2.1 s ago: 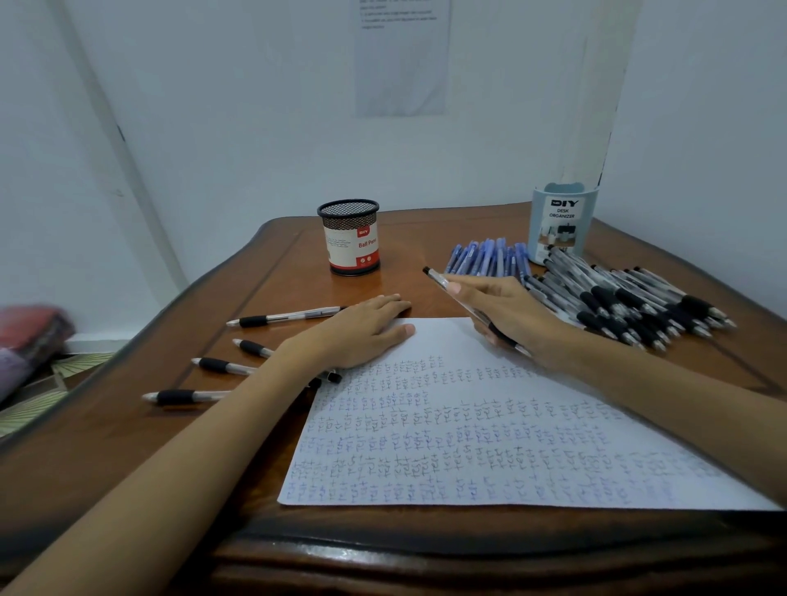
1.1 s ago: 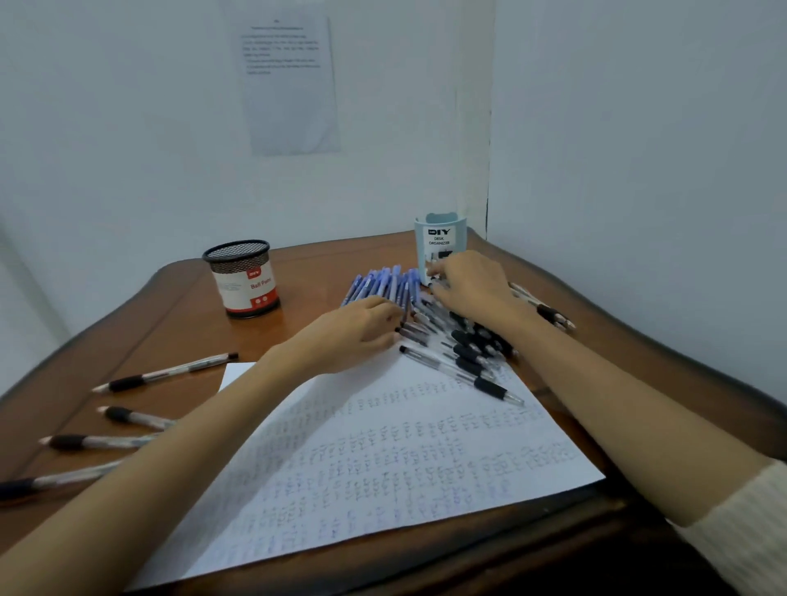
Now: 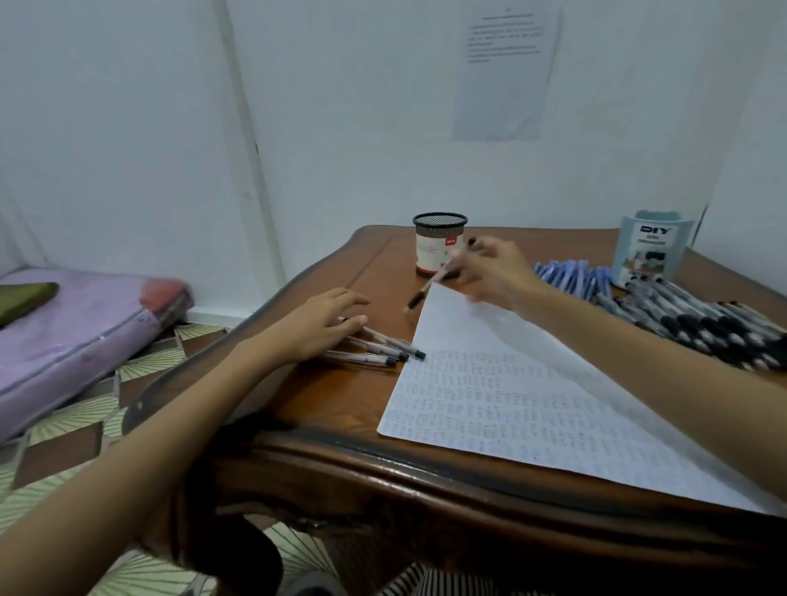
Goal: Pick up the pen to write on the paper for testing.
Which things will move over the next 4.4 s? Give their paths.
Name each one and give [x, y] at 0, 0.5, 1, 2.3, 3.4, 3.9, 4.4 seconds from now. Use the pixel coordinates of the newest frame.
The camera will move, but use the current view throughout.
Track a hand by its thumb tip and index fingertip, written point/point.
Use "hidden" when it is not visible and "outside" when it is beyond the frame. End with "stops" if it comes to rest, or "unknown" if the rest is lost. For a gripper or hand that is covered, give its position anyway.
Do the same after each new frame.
clear pen with black grip: [439, 275] [594, 262] [577, 288] [570, 299] stops
white paper sheet with handwriting: [535, 399] [543, 396] [552, 392] [543, 419] stops
right hand: [452, 256]/[453, 257] [604, 241]/[611, 248] [576, 262]/[589, 244] [512, 305]/[547, 326] [519, 313]/[550, 325] stops

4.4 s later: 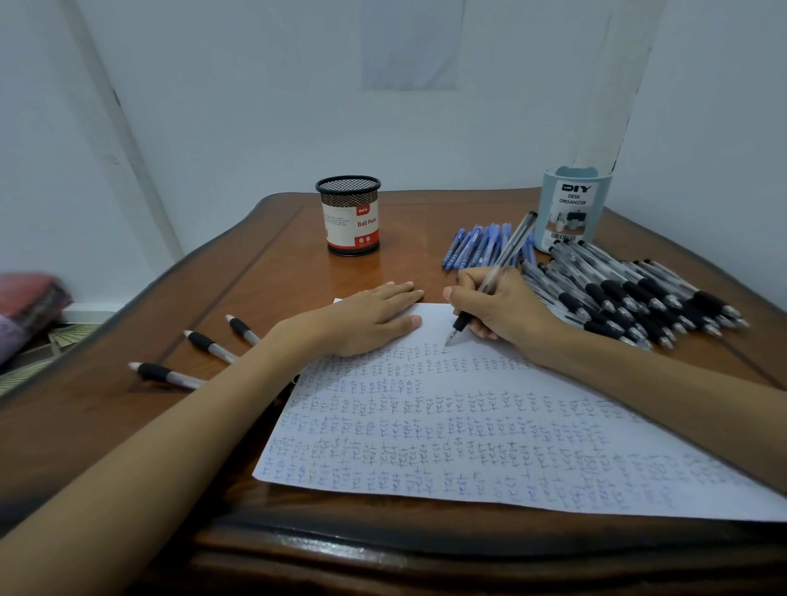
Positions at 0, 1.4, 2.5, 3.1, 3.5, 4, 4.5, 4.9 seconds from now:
clear pen with black grip: [491, 280] [502, 302] [603, 262] hidden hidden hidden hidden hidden
clear pen with black grip: [252, 338] [252, 338] [252, 338] [252, 338] [239, 358] [253, 348] [298, 249] [461, 269]
left hand: [421, 319]/[426, 287] [421, 318]/[426, 286] [530, 288]/[534, 258] [379, 287]/[383, 250] [219, 350]/[230, 323] [217, 340]/[227, 315] [226, 329]/[234, 308] [352, 304]/[361, 276]
right hand: [443, 292]/[476, 307] [467, 247]/[464, 265] [573, 240]/[576, 226] [472, 259]/[457, 251] [240, 360]/[265, 346] [272, 339]/[296, 342] [309, 237]/[293, 224] [440, 280]/[426, 264]

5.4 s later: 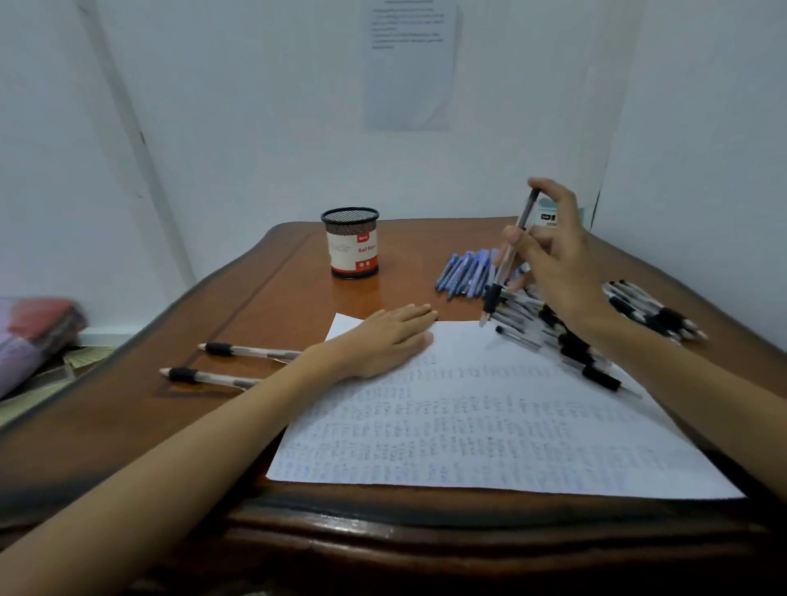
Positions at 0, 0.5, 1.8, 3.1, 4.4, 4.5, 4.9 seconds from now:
clear pen with black grip: [510, 256] [503, 283] [488, 294] [480, 298] [499, 292] [495, 307] [488, 293]
right hand: [502, 227]/[527, 179] [506, 240]/[520, 225] [433, 309]/[470, 324] [435, 315]/[470, 324] [460, 275]/[472, 288] [455, 284]/[466, 273] [455, 280]/[468, 296]

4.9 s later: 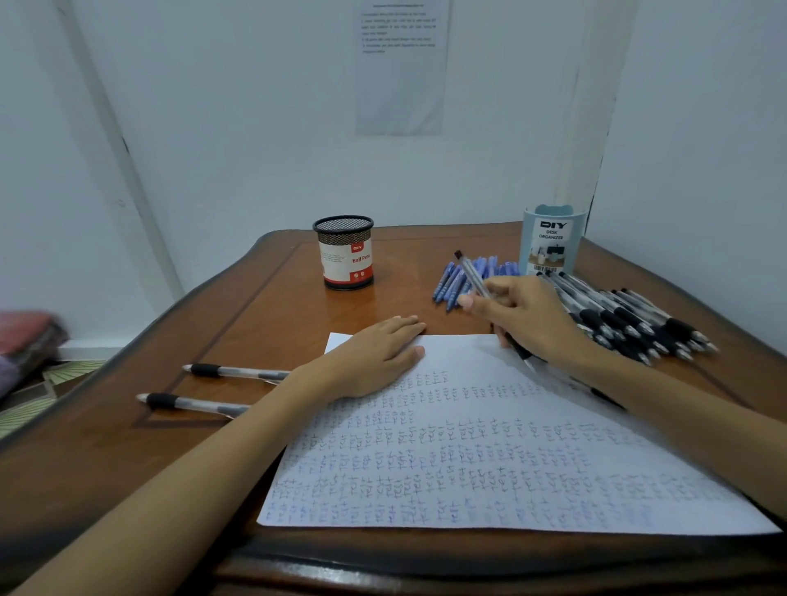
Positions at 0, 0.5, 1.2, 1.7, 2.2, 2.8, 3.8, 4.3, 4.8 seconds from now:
clear pen with black grip: [494, 310] [567, 297] hidden hidden hidden hidden hidden hidden hidden
clear pen with black grip: [245, 372] [245, 372] [245, 372] [318, 297] [509, 294] [509, 308] [493, 309] [487, 312] [486, 314]
left hand: [424, 346]/[427, 320] [425, 348]/[436, 326] [256, 345]/[270, 327] [236, 338]/[248, 318] [440, 344]/[450, 321] [436, 349]/[444, 322] [432, 348]/[436, 320] stops
right hand: [457, 294]/[470, 311] [533, 280]/[536, 267] [323, 351]/[316, 336] [341, 276]/[336, 275] [501, 257]/[513, 235] [471, 281]/[470, 255] [435, 320]/[479, 341] [443, 333]/[477, 343] [437, 329]/[470, 344]

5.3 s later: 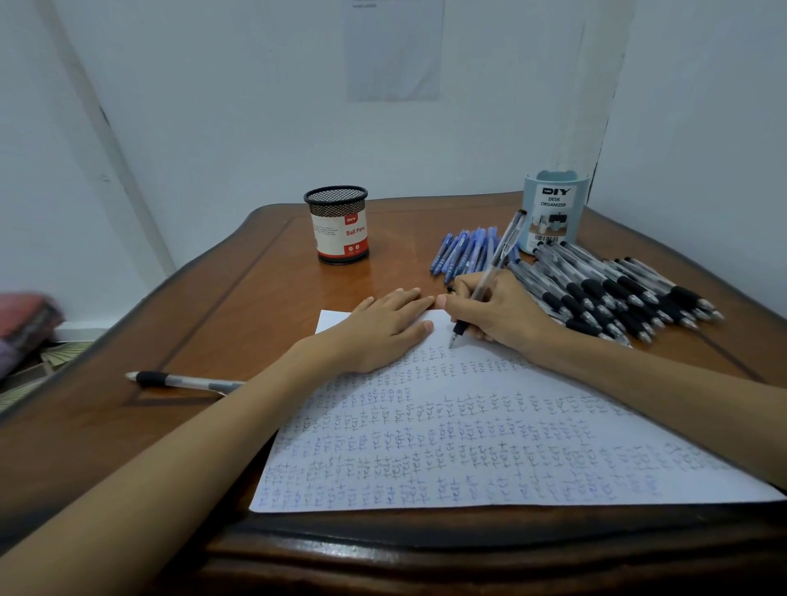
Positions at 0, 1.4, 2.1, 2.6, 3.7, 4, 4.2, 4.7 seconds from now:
clear pen with black grip: [487, 279] [533, 271] hidden hidden hidden hidden hidden hidden
clear pen with black grip: [195, 383] [195, 383] [195, 383] [215, 366] [566, 272] [546, 232] [508, 260] [507, 287]
left hand: [430, 322]/[434, 293] [427, 317]/[428, 291] [300, 292]/[308, 273] [183, 320]/[191, 311] [433, 321]/[441, 292] [423, 320]/[435, 292] stops
right hand: [437, 298]/[472, 313] [510, 256]/[525, 254] [343, 328]/[336, 314] [244, 365]/[249, 360] [509, 224]/[518, 228] [547, 210]/[495, 258] [502, 249]/[454, 277] [455, 270]/[469, 319]

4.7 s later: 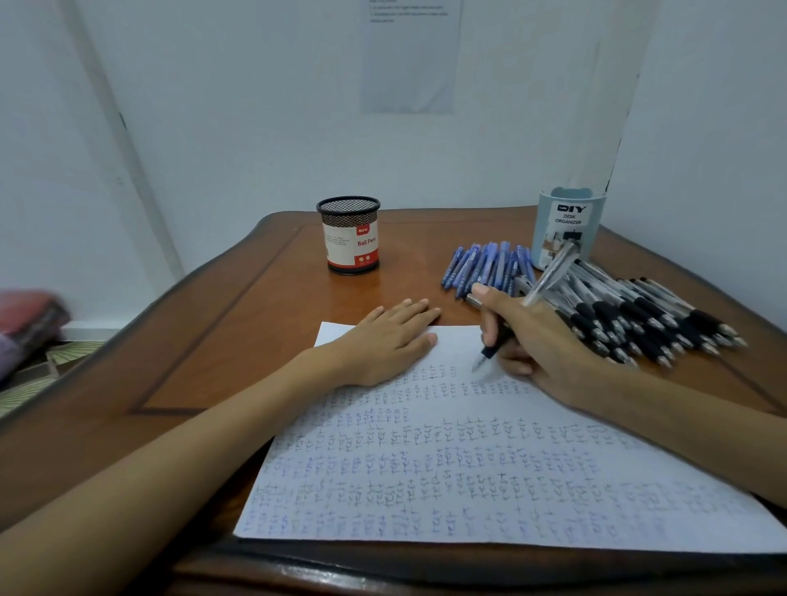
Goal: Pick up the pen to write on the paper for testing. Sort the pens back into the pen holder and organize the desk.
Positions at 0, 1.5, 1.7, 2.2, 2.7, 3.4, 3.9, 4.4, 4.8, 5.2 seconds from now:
clear pen with black grip: [525, 306] [495, 299] [495, 298] [501, 292] [520, 280] [514, 317] [506, 332] [599, 269] [600, 279] hidden
left hand: [435, 334]/[442, 305] [435, 335]/[440, 306] [434, 336]/[441, 306] [435, 335]/[440, 305] [435, 334]/[442, 306] [435, 334]/[442, 306] [437, 333]/[444, 306] [445, 319]/[445, 307] [517, 276]/[517, 261] [522, 255]/[522, 235]
right hand: [470, 286]/[484, 337] [445, 318]/[481, 334] [448, 322]/[482, 335] [446, 315]/[483, 332] [466, 270]/[474, 322] [481, 260]/[452, 271] [465, 288]/[466, 311] [579, 261]/[576, 235] [554, 268]/[566, 248] [558, 262]/[570, 235]

